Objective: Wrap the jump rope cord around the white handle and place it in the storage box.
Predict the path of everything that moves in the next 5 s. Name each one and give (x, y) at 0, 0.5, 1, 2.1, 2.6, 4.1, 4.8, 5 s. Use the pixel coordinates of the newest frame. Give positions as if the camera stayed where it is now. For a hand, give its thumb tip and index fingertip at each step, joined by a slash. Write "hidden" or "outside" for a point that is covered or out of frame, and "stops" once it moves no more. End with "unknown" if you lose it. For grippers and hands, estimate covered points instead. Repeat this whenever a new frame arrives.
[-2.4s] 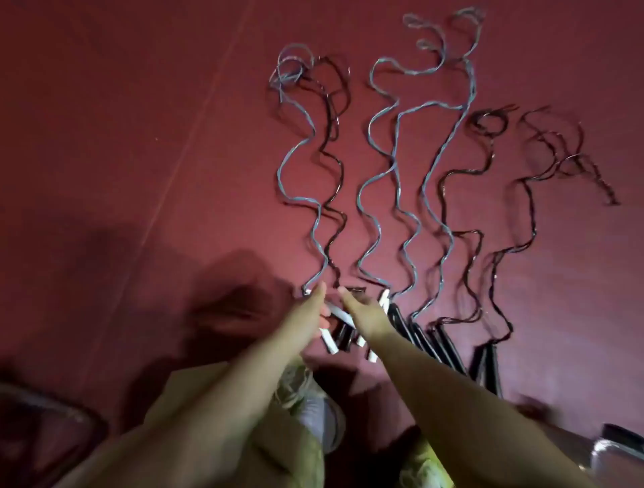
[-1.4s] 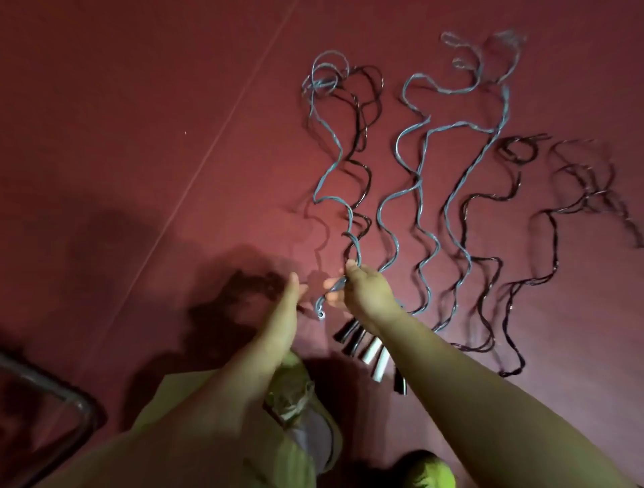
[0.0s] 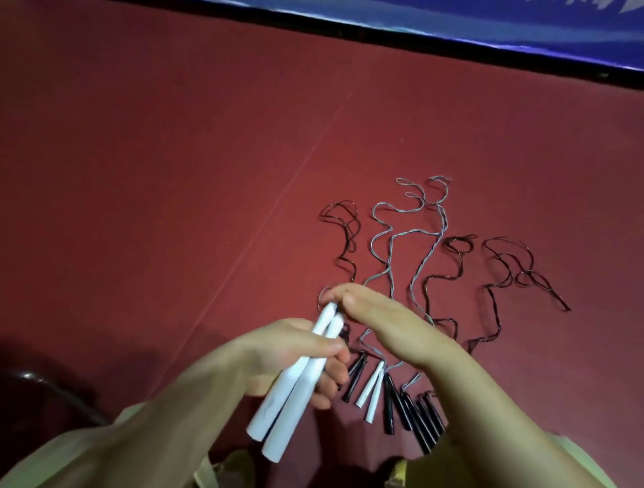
gray jump rope with white handles: (307, 362) (303, 342) (281, 316) (296, 317) (302, 321) (303, 309) (318, 298) (315, 300)
left hand: (345, 347)/(346, 362) (343, 324)/(345, 331) (305, 325)/(315, 308) (321, 317)/(325, 311) (325, 305)/(320, 321) (324, 284)/(326, 307) (323, 300)/(314, 325) (318, 307)/(293, 325)
right hand: (340, 291)/(324, 307) (339, 317)/(366, 344) (310, 327)/(328, 342) (321, 299)/(344, 314) (325, 293)/(355, 313) (328, 282)/(329, 304) (341, 284)/(336, 308) (331, 281)/(328, 323)

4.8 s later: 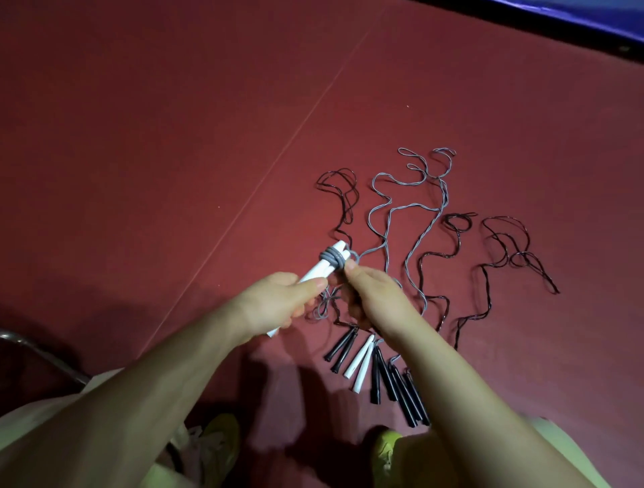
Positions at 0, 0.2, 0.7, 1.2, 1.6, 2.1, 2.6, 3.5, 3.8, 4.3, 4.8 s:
gray jump rope with white handles: (318, 274) (315, 276) (324, 292) (324, 281) (321, 278) (332, 292) (332, 279) (337, 288) (333, 279) (328, 281) (321, 280)
left hand: (323, 277)/(312, 302) (318, 283)/(289, 301) (340, 309)/(328, 323) (314, 257)/(325, 308) (333, 303)/(311, 306) (336, 322)/(318, 317) (324, 271)/(323, 317) (343, 289)/(328, 311) (323, 263)/(332, 320) (323, 277)/(315, 315) (318, 290)/(286, 296)
right hand: (344, 260)/(337, 285) (333, 256)/(328, 300) (339, 265)/(356, 287) (340, 259)/(345, 284) (337, 261)/(336, 301) (344, 260)/(349, 287) (346, 247)/(343, 285) (347, 258)/(348, 282) (349, 254)/(337, 279) (341, 263)/(335, 291) (341, 252)/(335, 299)

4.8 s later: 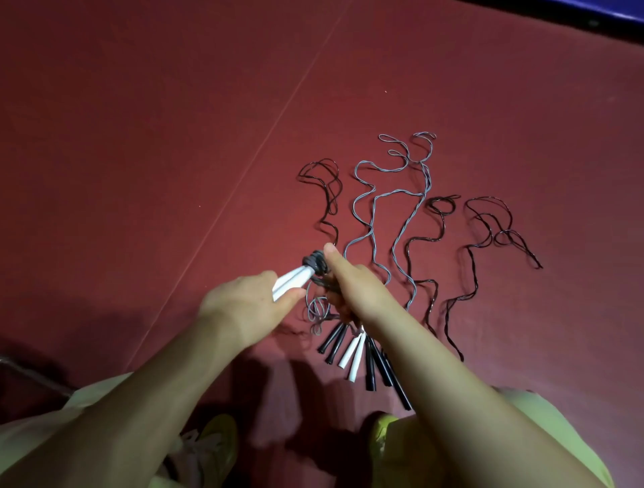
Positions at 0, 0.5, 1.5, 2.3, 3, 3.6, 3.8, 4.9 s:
gray jump rope with white handles: (304, 274) (314, 268) (321, 278) (324, 272) (324, 262) (325, 262) (325, 265) (337, 267)
left hand: (302, 284)/(270, 292) (308, 298)/(276, 291) (339, 317)/(324, 313) (313, 261)/(328, 314) (314, 266)/(293, 293) (308, 247)/(341, 308) (312, 254)/(329, 306) (321, 260)/(345, 311)
right hand: (322, 243)/(318, 291) (327, 244)/(329, 284) (320, 247)/(336, 270) (329, 239)/(335, 280) (324, 241)/(321, 280) (338, 231)/(338, 265) (342, 230)/(344, 271) (336, 247)/(331, 274)

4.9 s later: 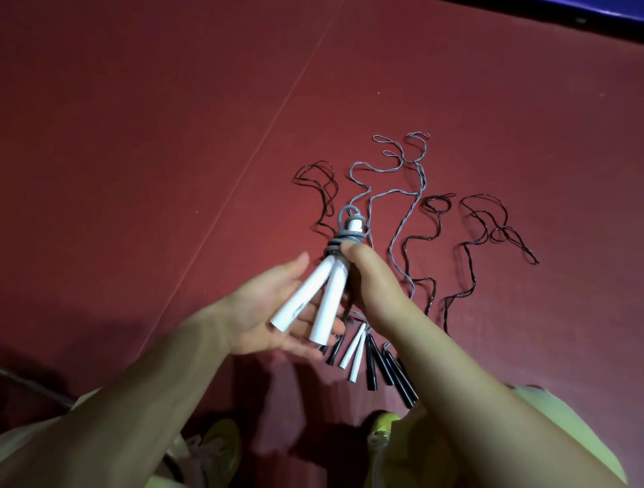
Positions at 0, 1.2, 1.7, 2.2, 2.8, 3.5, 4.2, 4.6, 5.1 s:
gray jump rope with white handles: (333, 266) (320, 259) (334, 268) (321, 270) (319, 256) (335, 265) (319, 271) (319, 263) (329, 266)
left hand: (317, 260)/(343, 309) (308, 266)/(285, 287) (308, 256)/(346, 317) (308, 262)/(321, 315) (306, 258)/(294, 293) (305, 248)/(347, 308) (305, 263)/(318, 309) (307, 266)/(290, 289) (328, 269)/(328, 301)
right hand: (332, 246)/(328, 273) (326, 246)/(321, 283) (340, 253)/(336, 277) (330, 258)/(325, 288) (326, 252)/(324, 290) (342, 257)/(328, 267) (323, 263)/(337, 295) (319, 259)/(322, 299) (329, 253)/(341, 281)

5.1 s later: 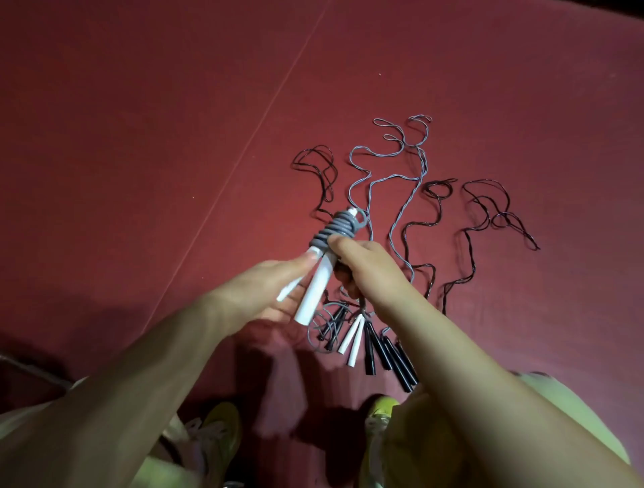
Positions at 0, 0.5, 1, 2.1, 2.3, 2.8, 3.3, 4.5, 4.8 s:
gray jump rope with white handles: (325, 250) (325, 246) (328, 242) (321, 251) (317, 250) (329, 242) (340, 242) (326, 232) (337, 237)
left hand: (324, 252)/(324, 286) (308, 239)/(322, 293) (309, 252)/(293, 283) (308, 244)/(326, 294) (305, 246)/(316, 298) (312, 254)/(299, 276) (315, 239)/(347, 299) (302, 236)/(315, 275) (314, 258)/(309, 273)
right hand: (325, 236)/(337, 265) (331, 229)/(335, 278) (327, 241)/(322, 285) (328, 242)/(339, 288) (324, 245)/(347, 285) (316, 246)/(316, 281) (337, 232)/(326, 263) (334, 234)/(332, 270) (328, 230)/(326, 271)

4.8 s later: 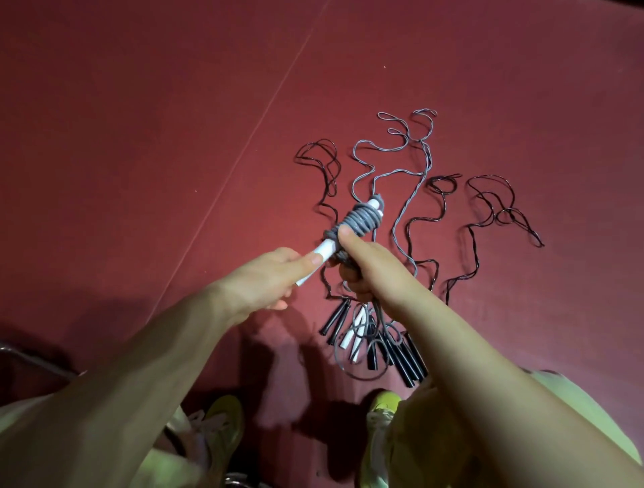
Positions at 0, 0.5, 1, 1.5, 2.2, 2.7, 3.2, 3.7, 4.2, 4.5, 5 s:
gray jump rope with white handles: (343, 231) (354, 242) (335, 241) (337, 248) (350, 241) (338, 242) (330, 251) (333, 247) (344, 235) (344, 235) (331, 242)
left hand: (320, 253)/(314, 267) (348, 267)/(359, 302) (318, 234)/(338, 292) (318, 253)/(307, 293) (320, 235)/(365, 310) (317, 237)/(343, 287) (313, 243)/(327, 294) (312, 258)/(303, 285) (339, 250)/(328, 275) (316, 239)/(362, 290) (307, 239)/(330, 289)
right hand: (334, 224)/(331, 265) (332, 247)/(343, 268) (328, 226)/(349, 265) (320, 230)/(328, 276) (345, 233)/(345, 274) (334, 222)/(335, 269) (332, 236)/(352, 284) (327, 235)/(319, 284) (342, 238)/(350, 257) (345, 239)/(329, 257) (333, 240)/(325, 273)

